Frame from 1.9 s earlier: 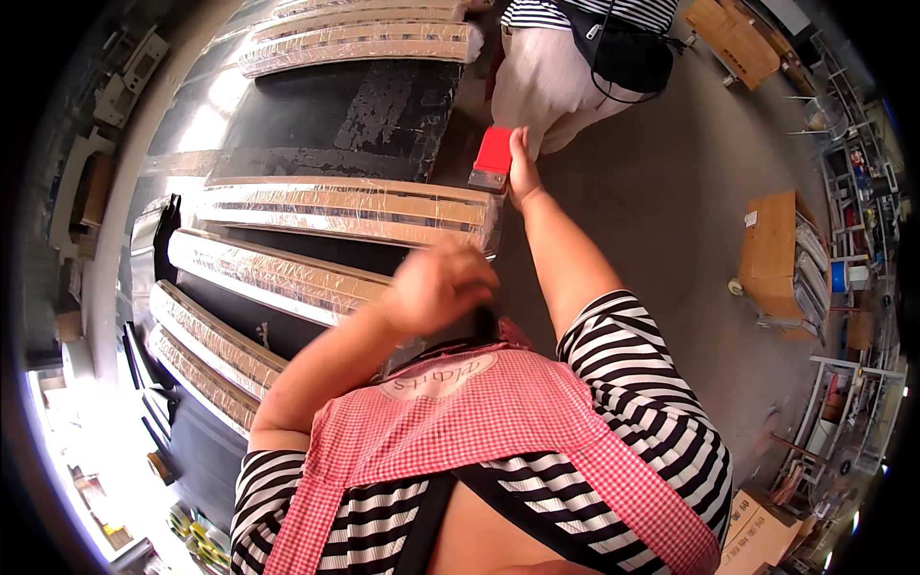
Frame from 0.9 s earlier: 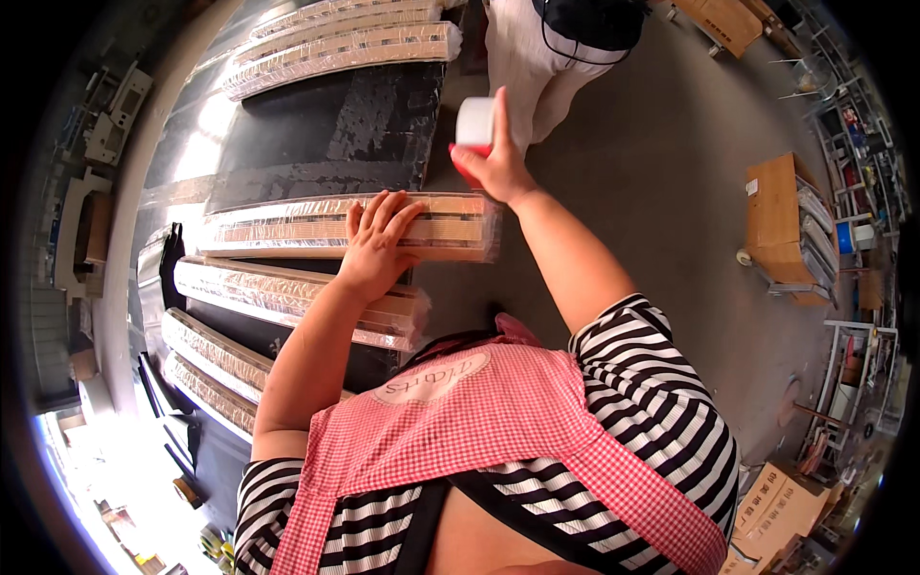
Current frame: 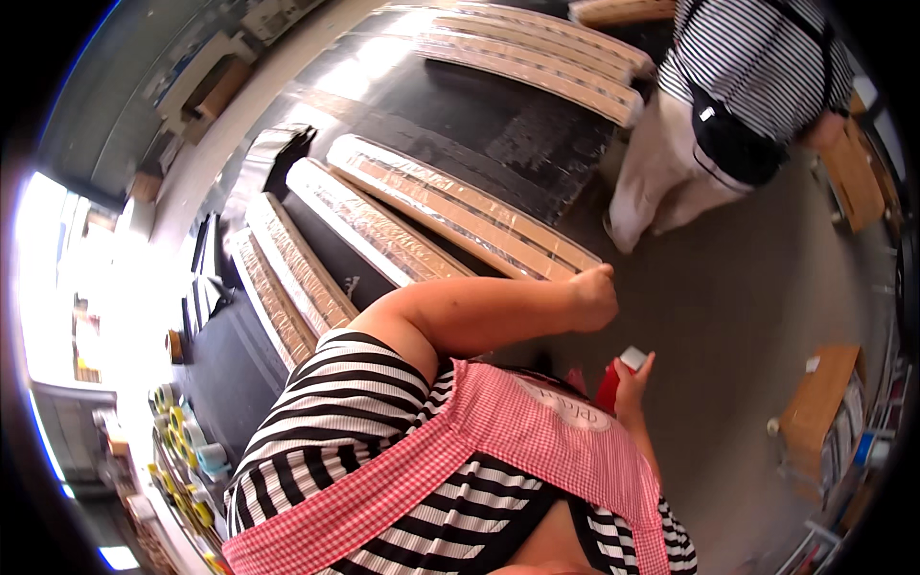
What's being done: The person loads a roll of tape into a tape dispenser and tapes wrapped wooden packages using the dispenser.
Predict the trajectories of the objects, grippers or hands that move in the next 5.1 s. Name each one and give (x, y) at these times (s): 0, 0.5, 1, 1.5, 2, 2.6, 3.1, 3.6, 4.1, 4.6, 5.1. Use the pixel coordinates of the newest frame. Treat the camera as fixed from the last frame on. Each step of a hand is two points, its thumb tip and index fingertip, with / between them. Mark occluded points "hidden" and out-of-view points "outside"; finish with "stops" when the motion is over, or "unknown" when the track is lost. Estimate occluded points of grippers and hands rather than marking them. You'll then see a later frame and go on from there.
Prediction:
red tape dispenser with tape roll: (618, 378) (634, 378) (640, 398) (637, 387) (660, 336) (683, 279) (675, 284) (673, 281) (674, 242) (681, 183) (648, 203)
long plastic-wrapped wooden package: (460, 210) (420, 218) (396, 225) stops
long plastic-wrapped wooden package: (535, 70) (535, 70) (539, 68) (519, 103) (495, 164) (505, 193) (507, 185) (507, 185) (507, 185) (507, 185) (513, 195)
left hand: (587, 320)/(594, 310) (476, 274)/(478, 236) (559, 91)/(568, 74) (529, 133)/(551, 90) (513, 201)/(552, 173) (577, 308)/(607, 266) (601, 318)/(614, 282) (603, 299)/(604, 293) (613, 306)/(596, 305) (605, 291)/(595, 303) (572, 265)/(613, 210)
right hand: (616, 360)/(650, 350) (630, 368)/(663, 357) (633, 393)/(665, 383) (627, 384)/(662, 375) (660, 335)/(698, 303) (745, 255)/(724, 231) (742, 261)/(706, 235) (741, 257)/(698, 225) (726, 199)/(717, 187) (706, 149)/(723, 150) (680, 187)/(686, 192)

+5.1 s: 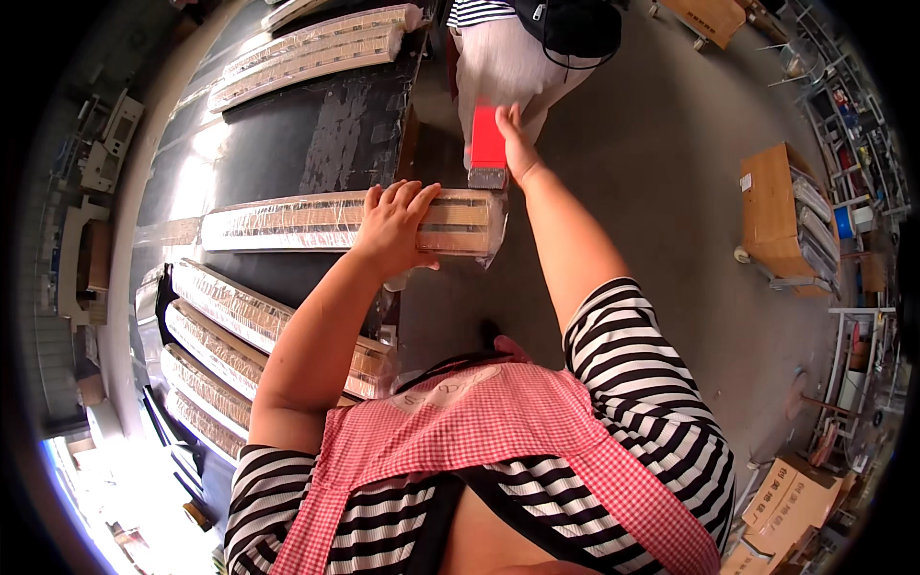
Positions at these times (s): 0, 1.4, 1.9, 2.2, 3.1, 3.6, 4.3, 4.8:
red tape dispenser with tape roll: (489, 144) (540, 280) (568, 317) (553, 321) (572, 310) (540, 263) (516, 273) (516, 271)
long plastic-wrapped wooden package: (352, 220) (361, 232) (366, 230) (344, 233) (327, 250) (317, 259) stops
left hand: (441, 254)/(447, 179) (486, 277)/(494, 199) (436, 251)/(461, 173) (386, 260)/(403, 180) (297, 235)/(278, 217) (484, 403)/(481, 326) (463, 379)/(445, 347) (449, 349)/(442, 346)
right hand: (509, 112)/(525, 109) (527, 265)/(560, 237) (557, 299)/(590, 279) (543, 306)/(574, 282) (590, 291)/(607, 240) (599, 204)/(548, 195) (572, 215)/(506, 216) (568, 216)/(507, 214)

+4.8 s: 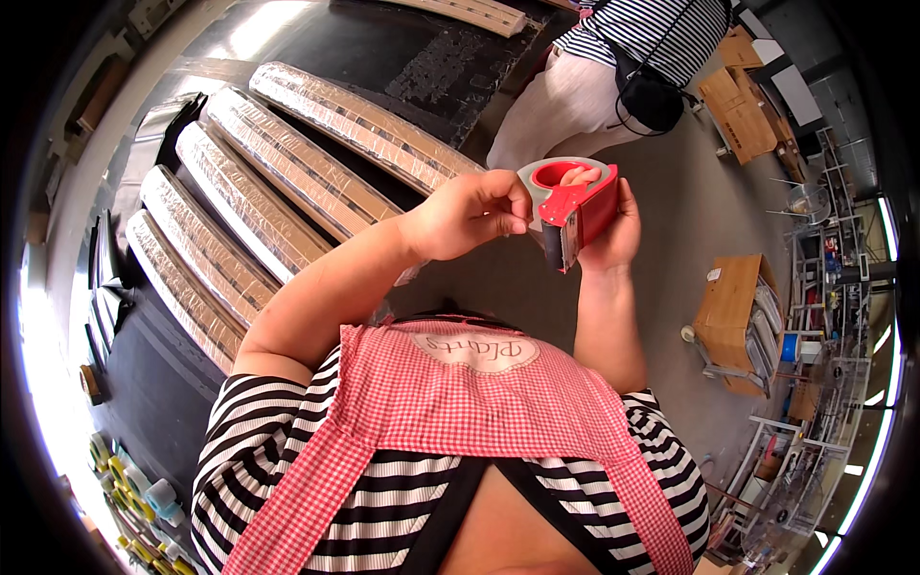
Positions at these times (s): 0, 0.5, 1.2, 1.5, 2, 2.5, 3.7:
red tape dispenser with tape roll: (572, 207) (568, 206) (563, 140) (538, 153) (473, 239) (579, 151) (523, 295)
left hand: (522, 229)/(520, 223) (511, 227)/(522, 193) (476, 244)/(456, 234) (471, 249)/(453, 236) (445, 199)/(475, 155) (440, 210)/(472, 161) (489, 251)/(494, 236)
right hand: (625, 182)/(586, 164) (619, 183)/(589, 167) (598, 105)/(584, 105) (569, 120)/(552, 120) (512, 224)/(476, 210) (605, 141)/(610, 106) (518, 276)/(551, 267)

